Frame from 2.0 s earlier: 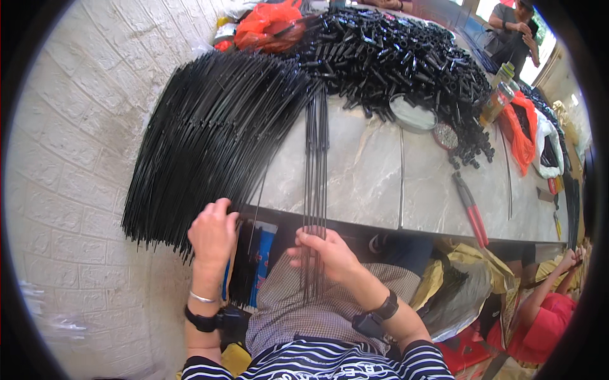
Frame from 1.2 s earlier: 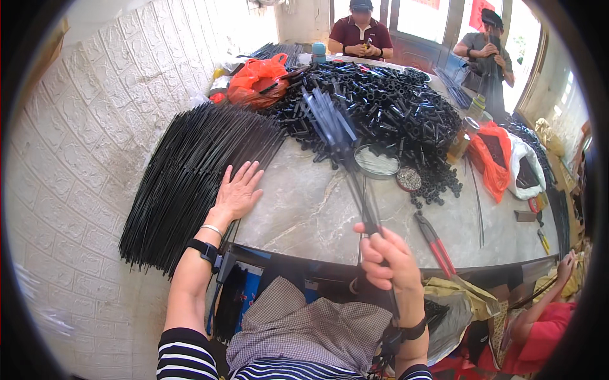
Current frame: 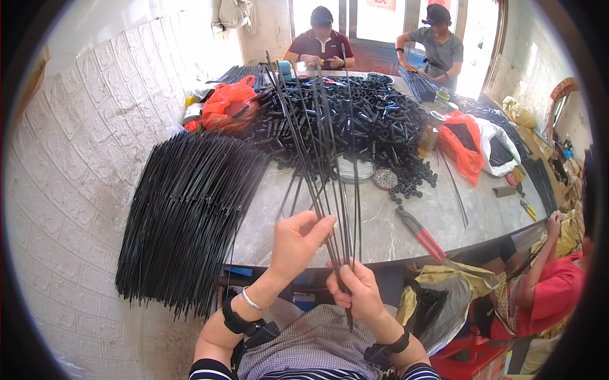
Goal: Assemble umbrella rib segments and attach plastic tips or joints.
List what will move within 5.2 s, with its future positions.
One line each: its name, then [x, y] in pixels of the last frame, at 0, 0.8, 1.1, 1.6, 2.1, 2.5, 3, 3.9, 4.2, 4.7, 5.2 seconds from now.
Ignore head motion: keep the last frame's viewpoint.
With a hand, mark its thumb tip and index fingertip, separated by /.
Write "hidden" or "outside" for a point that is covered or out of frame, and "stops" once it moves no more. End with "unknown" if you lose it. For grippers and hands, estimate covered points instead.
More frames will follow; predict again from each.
bundle of black umbrella ribs: [330, 195] [345, 207] [344, 203] [335, 198] [377, 222] [300, 208] [349, 207] [316, 187] [314, 194] [319, 216] [323, 236]
left hand: [329, 219]/[332, 227] [328, 222]/[331, 222] [329, 221]/[329, 217] [345, 218]/[345, 217] [272, 208]/[287, 206] [305, 205]/[317, 207] [300, 212]/[280, 175] [345, 216]/[349, 197] [330, 226]/[340, 221] [312, 255]/[339, 242] [326, 289]/[347, 251]
right hand: [343, 265]/[327, 263] [351, 264]/[345, 263] [348, 267]/[341, 263] [347, 271]/[334, 268] [370, 259]/[351, 261] [337, 274]/[321, 265] [361, 286]/[348, 292] [345, 281]/[332, 275] [331, 286]/[324, 287] [312, 294]/[309, 294] [328, 284]/[325, 281]

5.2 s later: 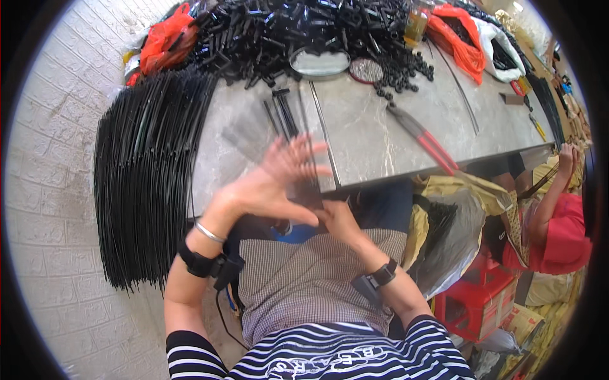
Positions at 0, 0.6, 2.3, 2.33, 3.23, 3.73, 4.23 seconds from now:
left hand: [309, 227]/[327, 174] [315, 206]/[341, 188] [324, 206]/[343, 190] [324, 206]/[343, 190] [324, 210]/[348, 189] stops
right hand: [317, 213]/[313, 209] [332, 228]/[334, 227] [292, 122]/[301, 121] [292, 121]/[300, 120] [286, 108]/[287, 109] stops

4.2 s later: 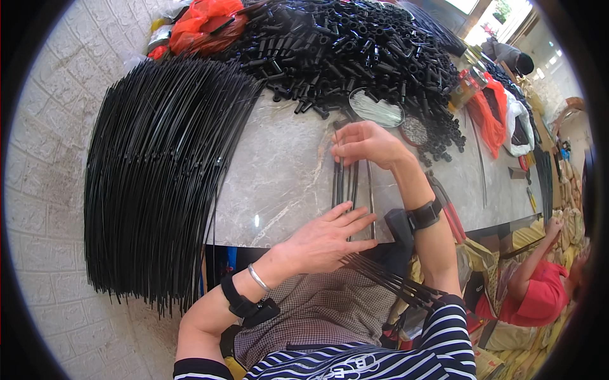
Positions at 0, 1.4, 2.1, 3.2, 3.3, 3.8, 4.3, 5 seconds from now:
right hand: [335, 148]/[334, 144] [335, 149]/[334, 143] [344, 139]/[335, 134] [345, 144]/[336, 136] [345, 145]/[337, 136] [348, 136]/[342, 134] [344, 137]/[341, 136] [351, 158]/[350, 150]

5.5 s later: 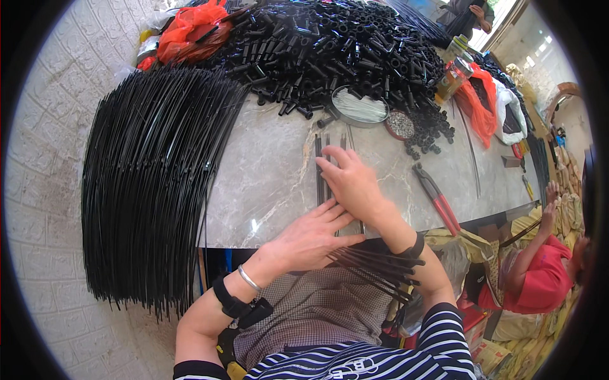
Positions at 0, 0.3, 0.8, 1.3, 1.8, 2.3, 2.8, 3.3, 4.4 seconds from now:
bundle of black umbrella ribs: [325, 195] [314, 201] [319, 198] [321, 196] [321, 198] [316, 200] [318, 193] [315, 196] [317, 198]
left hand: [341, 248]/[365, 237] [330, 255]/[358, 243] [321, 257]/[358, 242] [319, 258]/[357, 243] [322, 255]/[354, 243] [322, 257]/[350, 241] [327, 253]/[353, 241] [324, 254]/[356, 244] [315, 252]/[353, 243]
right hand: [328, 175]/[321, 162] [318, 186]/[310, 174] [335, 170]/[327, 154] [331, 181]/[321, 166] [335, 184]/[323, 169] [352, 238]/[329, 209] [348, 221]/[328, 189] [323, 189]/[310, 169] [364, 125]/[361, 118]

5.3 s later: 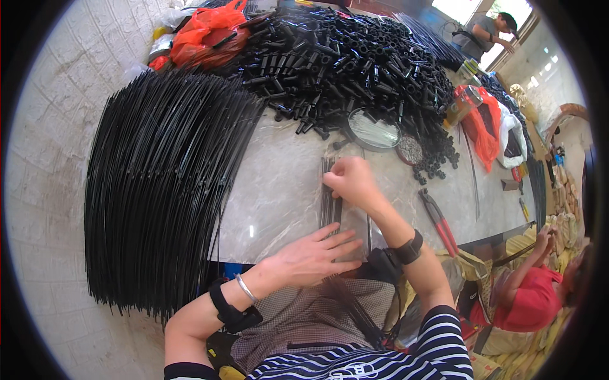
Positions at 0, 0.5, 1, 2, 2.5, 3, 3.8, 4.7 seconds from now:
bundle of black umbrella ribs: [330, 216] [333, 216] [334, 218] [332, 214] [332, 211] [336, 216] [342, 221] [344, 222]
left hand: [329, 271]/[358, 260] [333, 271]/[359, 260] [335, 271]/[359, 261] [321, 280]/[359, 262] [328, 276]/[357, 260] [327, 274]/[359, 261] [336, 279]/[354, 267] [335, 282]/[344, 272]
right hand: [326, 178]/[333, 179] [341, 164]/[340, 164] [347, 156]/[342, 159] [341, 152]/[335, 152] [339, 161]/[331, 156] [361, 180]/[357, 174] [376, 184]/[374, 185] [370, 178]/[367, 179]

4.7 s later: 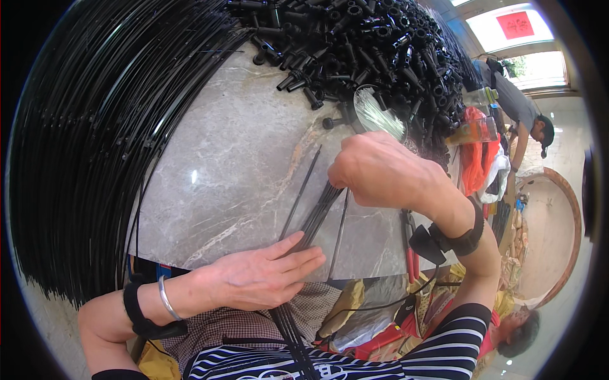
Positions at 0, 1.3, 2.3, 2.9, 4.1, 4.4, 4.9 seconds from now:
bundle of black umbrella ribs: [310, 226] [309, 229] [302, 225] [290, 216] [290, 215] [290, 214] [286, 208]
left hand: [282, 293]/[295, 281] [283, 293]/[289, 281] [269, 286]/[304, 279] [271, 280]/[311, 275] [269, 270]/[301, 254] [270, 276]/[311, 263] [272, 273]/[319, 277]
right hand: [360, 182]/[357, 182] [350, 172]/[345, 172] [318, 208]/[315, 189] [308, 207]/[311, 185] [295, 318]/[286, 312] [293, 319]/[277, 307] [297, 202]/[292, 169]

